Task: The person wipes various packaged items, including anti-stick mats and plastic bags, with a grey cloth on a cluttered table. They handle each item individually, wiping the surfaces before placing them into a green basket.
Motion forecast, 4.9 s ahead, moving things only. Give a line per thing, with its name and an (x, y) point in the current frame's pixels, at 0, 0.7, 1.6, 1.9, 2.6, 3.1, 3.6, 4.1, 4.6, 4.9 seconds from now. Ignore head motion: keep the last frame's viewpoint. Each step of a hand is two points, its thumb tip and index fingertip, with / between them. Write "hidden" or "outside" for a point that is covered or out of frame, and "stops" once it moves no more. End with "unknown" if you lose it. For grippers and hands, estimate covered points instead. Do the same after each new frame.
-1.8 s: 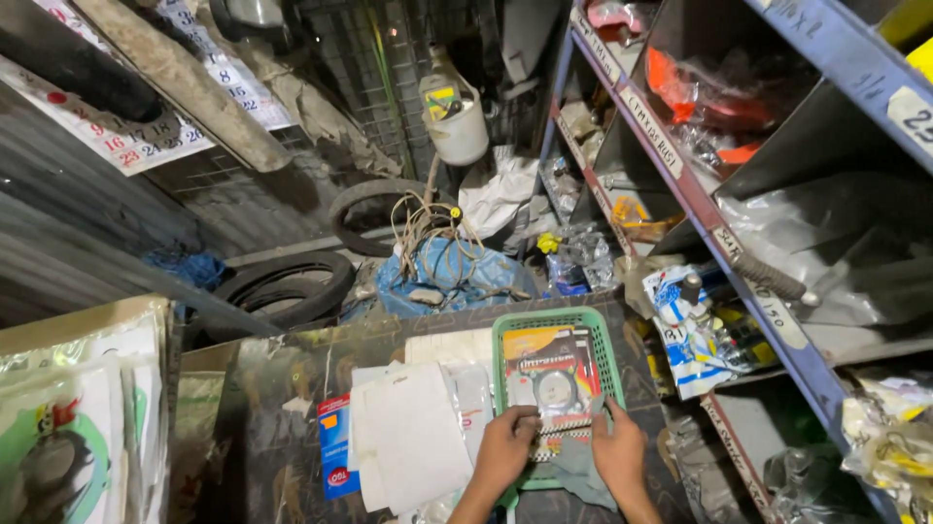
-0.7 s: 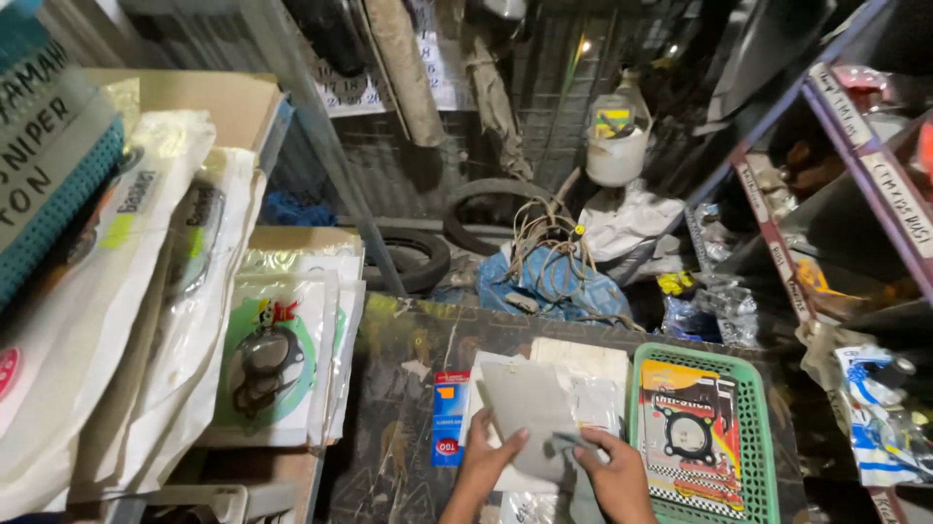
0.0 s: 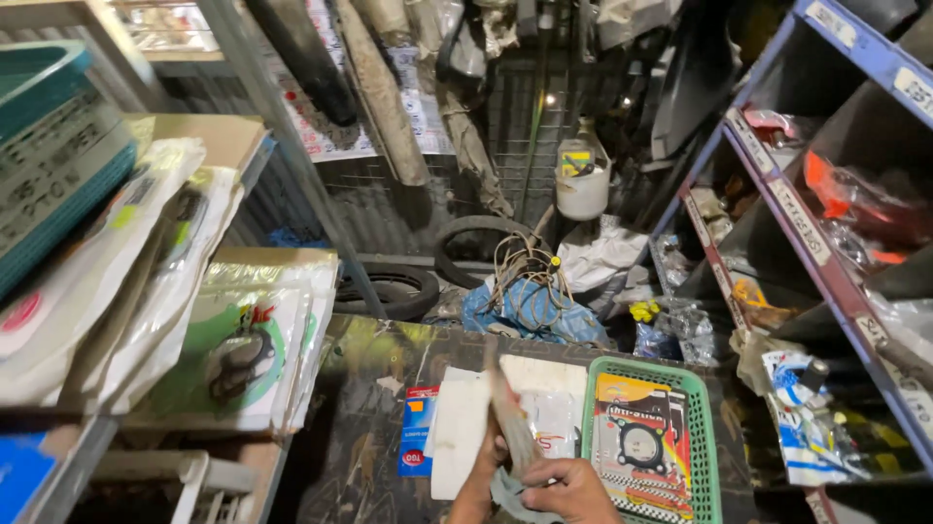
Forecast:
grey cloth: (513, 495) (494, 520) (446, 412) (517, 413) (497, 367) (438, 398) (462, 408) (529, 489) (519, 504) (523, 453)
Anti-Stick packet with price sticker: (509, 415) (501, 426) (463, 437) (456, 439) (470, 462) (477, 433) (471, 432) (473, 440) (480, 434) (497, 441)
left hand: (496, 443)/(514, 393) (440, 416)/(480, 408) (438, 428)/(449, 422) (433, 433)/(447, 430) (447, 424)/(484, 434) (433, 409)/(471, 413) (428, 404)/(472, 410) (456, 425)/(417, 380) (518, 463)/(449, 368) (533, 491)/(512, 420)
right hand: (527, 502)/(525, 490) (494, 523)/(493, 503) (446, 474)/(442, 425) (531, 441)/(524, 388) (476, 418)/(486, 376) (422, 471)/(436, 412) (457, 435)/(461, 387) (526, 424)/(517, 415) (535, 416)/(523, 410) (545, 425)/(535, 415)

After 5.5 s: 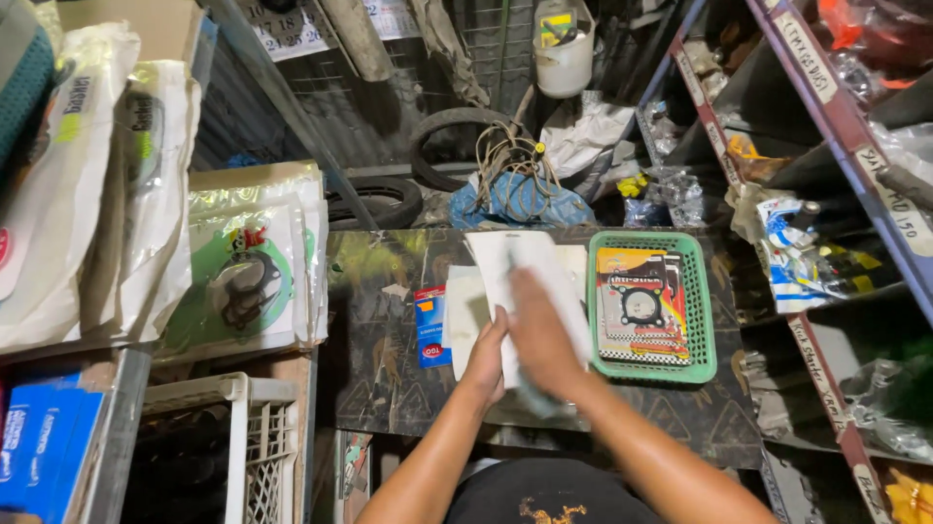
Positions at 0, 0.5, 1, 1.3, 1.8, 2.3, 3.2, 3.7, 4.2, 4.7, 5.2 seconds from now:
grey cloth: (525, 342) (459, 302) (562, 352) (577, 385) (702, 326) (607, 320) (500, 347) (488, 353) (581, 322) (553, 320) (541, 327)
Anti-Stick packet with price sticker: (528, 309) (516, 290) (505, 309) (516, 313) (670, 287) (626, 292) stops
Anti-Stick packet with grey gasket: (468, 320) (468, 320) (468, 320) (468, 320) (468, 320) (468, 320) (486, 337) (479, 320) (546, 328) (554, 341) (526, 347)
left hand: (500, 305)/(517, 315) (465, 303)/(498, 297) (462, 317)/(478, 315) (466, 317)/(482, 322) (560, 349)/(575, 348) (577, 362)/(588, 352) (451, 345)/(437, 342) (476, 334)/(472, 330) (536, 332)/(536, 321) (533, 346)/(561, 343) (501, 339)/(533, 335)
right hand: (514, 320)/(516, 277) (480, 331)/(466, 290) (567, 315)/(573, 296) (574, 340)/(567, 333) (687, 324)/(700, 322) (603, 341)/(608, 328) (509, 350)/(525, 328) (502, 351)/(500, 313) (585, 313)/(591, 281) (548, 353)/(544, 313) (539, 328)/(548, 291)

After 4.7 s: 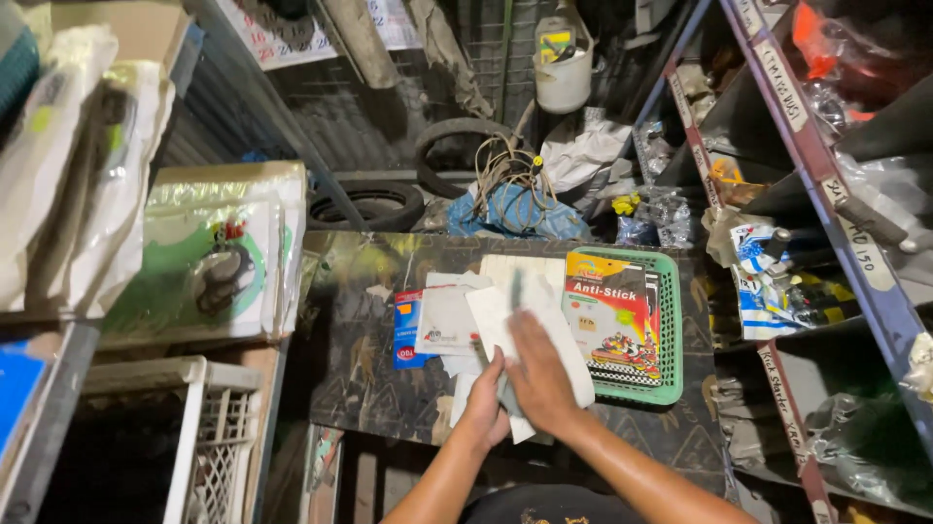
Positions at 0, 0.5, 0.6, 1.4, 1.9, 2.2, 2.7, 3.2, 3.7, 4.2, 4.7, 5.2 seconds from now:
grey cloth: (516, 327) (505, 334) (491, 307) (489, 262) (435, 304) (483, 291) (441, 298) (468, 301) (478, 328) (485, 368) (485, 355) (477, 314)
Anti-Stick packet with grey gasket: (528, 349) (487, 351) (480, 339) (447, 318) (454, 301) (450, 325) (454, 305) (434, 306) (445, 312) (443, 297) (474, 275) (465, 299)
left hand: (496, 352)/(526, 351) (464, 343)/(499, 342) (460, 333)/(487, 337) (439, 315)/(472, 311) (430, 303)/(449, 304) (438, 318)/(468, 320) (429, 305)/(449, 309) (411, 314)/(437, 304) (417, 323)/(446, 327) (447, 319)/(411, 289) (478, 320)/(487, 311) (448, 321)/(484, 306)
right hand: (508, 361)/(509, 320) (502, 335)/(516, 299) (474, 347)/(485, 301) (472, 307)/(482, 263) (429, 348)/(433, 297) (474, 312)/(489, 267) (430, 338)/(430, 290) (445, 350)/(455, 302) (439, 376)/(444, 334) (514, 334)/(517, 320) (491, 330)/(484, 303) (479, 349)/(496, 299)

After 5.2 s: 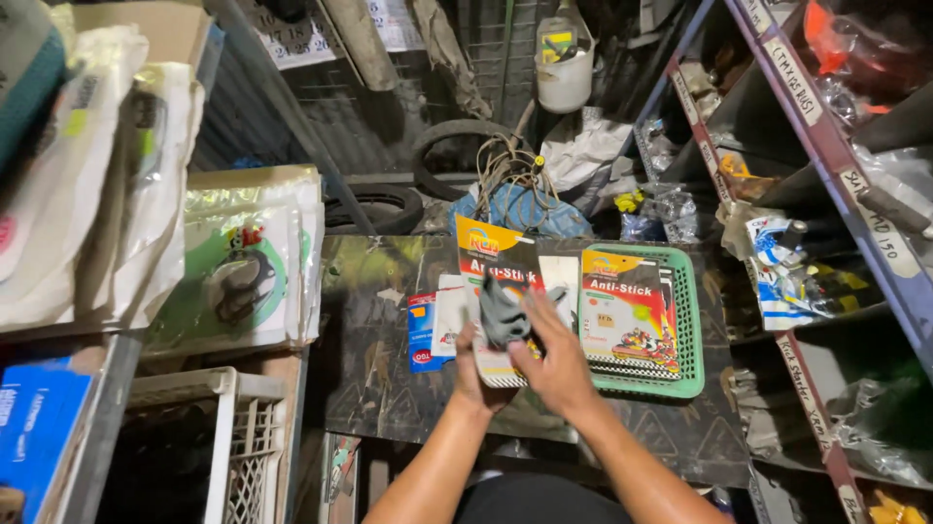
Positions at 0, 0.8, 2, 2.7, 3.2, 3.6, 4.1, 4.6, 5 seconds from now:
grey cloth: (506, 313) (517, 291) (506, 337) (667, 335) (662, 328) (654, 327) (631, 361) (530, 356) (480, 347)
Anti-Stick packet with grey gasket: (499, 298) (509, 303) (485, 304) (607, 317) (616, 309) (617, 307) (633, 311) stops
left hand: (475, 322)/(509, 305) (460, 311)/(506, 305) (446, 318)/(492, 305) (570, 328)/(565, 315) (624, 327)/(592, 300) (626, 337)/(607, 314) (581, 347)/(581, 333) (484, 362)/(474, 351) (443, 325)/(431, 326)
right hand: (512, 347)/(523, 297) (516, 330)/(510, 273) (467, 404)/(471, 337) (657, 343)/(666, 319) (671, 341)/(659, 310) (673, 342)/(651, 328) (648, 326)/(640, 311) (537, 353)/(532, 330) (480, 340)/(484, 317)

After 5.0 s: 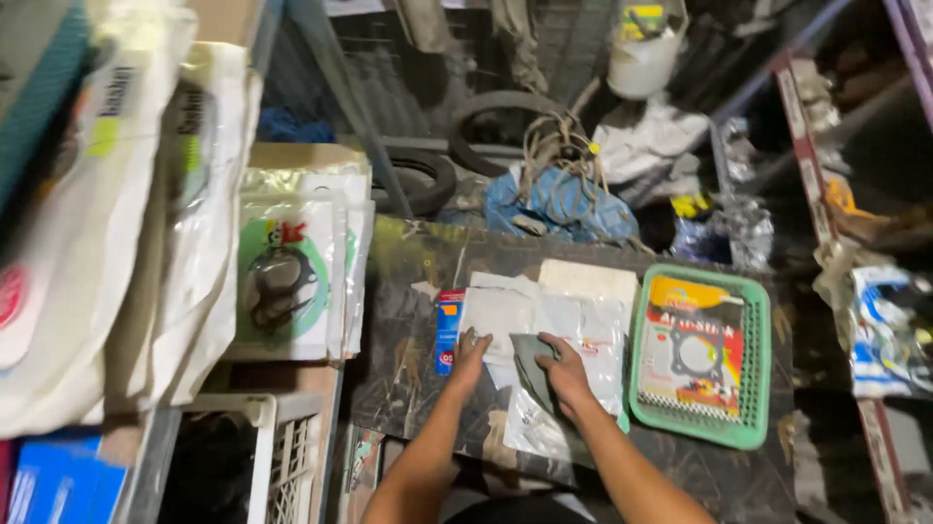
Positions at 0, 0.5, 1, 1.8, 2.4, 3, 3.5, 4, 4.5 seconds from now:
grey cloth: (532, 367) (502, 360) (594, 343) (575, 368) (585, 346) (557, 314) (613, 289) (614, 300) (568, 304)
white plastic bag with green gasket: (497, 323) (496, 310) (532, 323) (593, 333) (578, 351) (559, 407) (547, 398) (552, 376) (557, 400)
left hand: (490, 333)/(474, 327) (492, 327)/(481, 320) (495, 307)/(504, 306) (570, 342)/(584, 334) (540, 337)/(584, 321) (533, 352)/(541, 357) (522, 356)/(529, 331) (519, 325)/(532, 322) (554, 340)/(556, 338)
right hand: (534, 360)/(540, 334) (498, 359)/(503, 343) (632, 311)/(625, 284) (573, 376)/(561, 335) (603, 337)/(598, 293) (564, 351)/(559, 282) (635, 278)/(628, 265) (638, 309)/(634, 289) (564, 351)/(551, 305)

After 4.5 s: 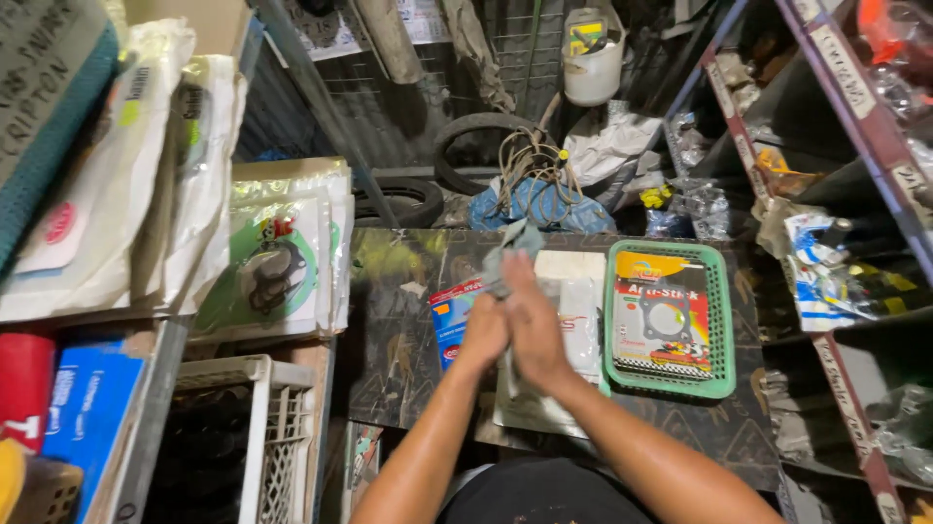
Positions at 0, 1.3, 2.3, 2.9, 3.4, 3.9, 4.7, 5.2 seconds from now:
grey cloth: (510, 256) (566, 258) (581, 292) (624, 267) (529, 294) (574, 229) (516, 241) (540, 253)
white plastic bag with green gasket: (522, 357) (514, 297) (539, 283) (559, 291) (542, 276) (526, 281) (540, 255) (527, 246)
left hand: (512, 300)/(517, 302) (477, 269)/(484, 275) (512, 257)/(515, 254) (498, 284)/(500, 270) (482, 279)/(495, 266) (425, 239)/(463, 248) (502, 248)/(520, 247) (493, 230)/(520, 223)
right hand: (508, 294)/(499, 261) (576, 272)/(576, 251) (579, 310)/(580, 305) (624, 301)/(627, 272) (534, 312)/(520, 275) (560, 246)/(560, 252) (532, 248)/(533, 240) (556, 264)/(554, 219)

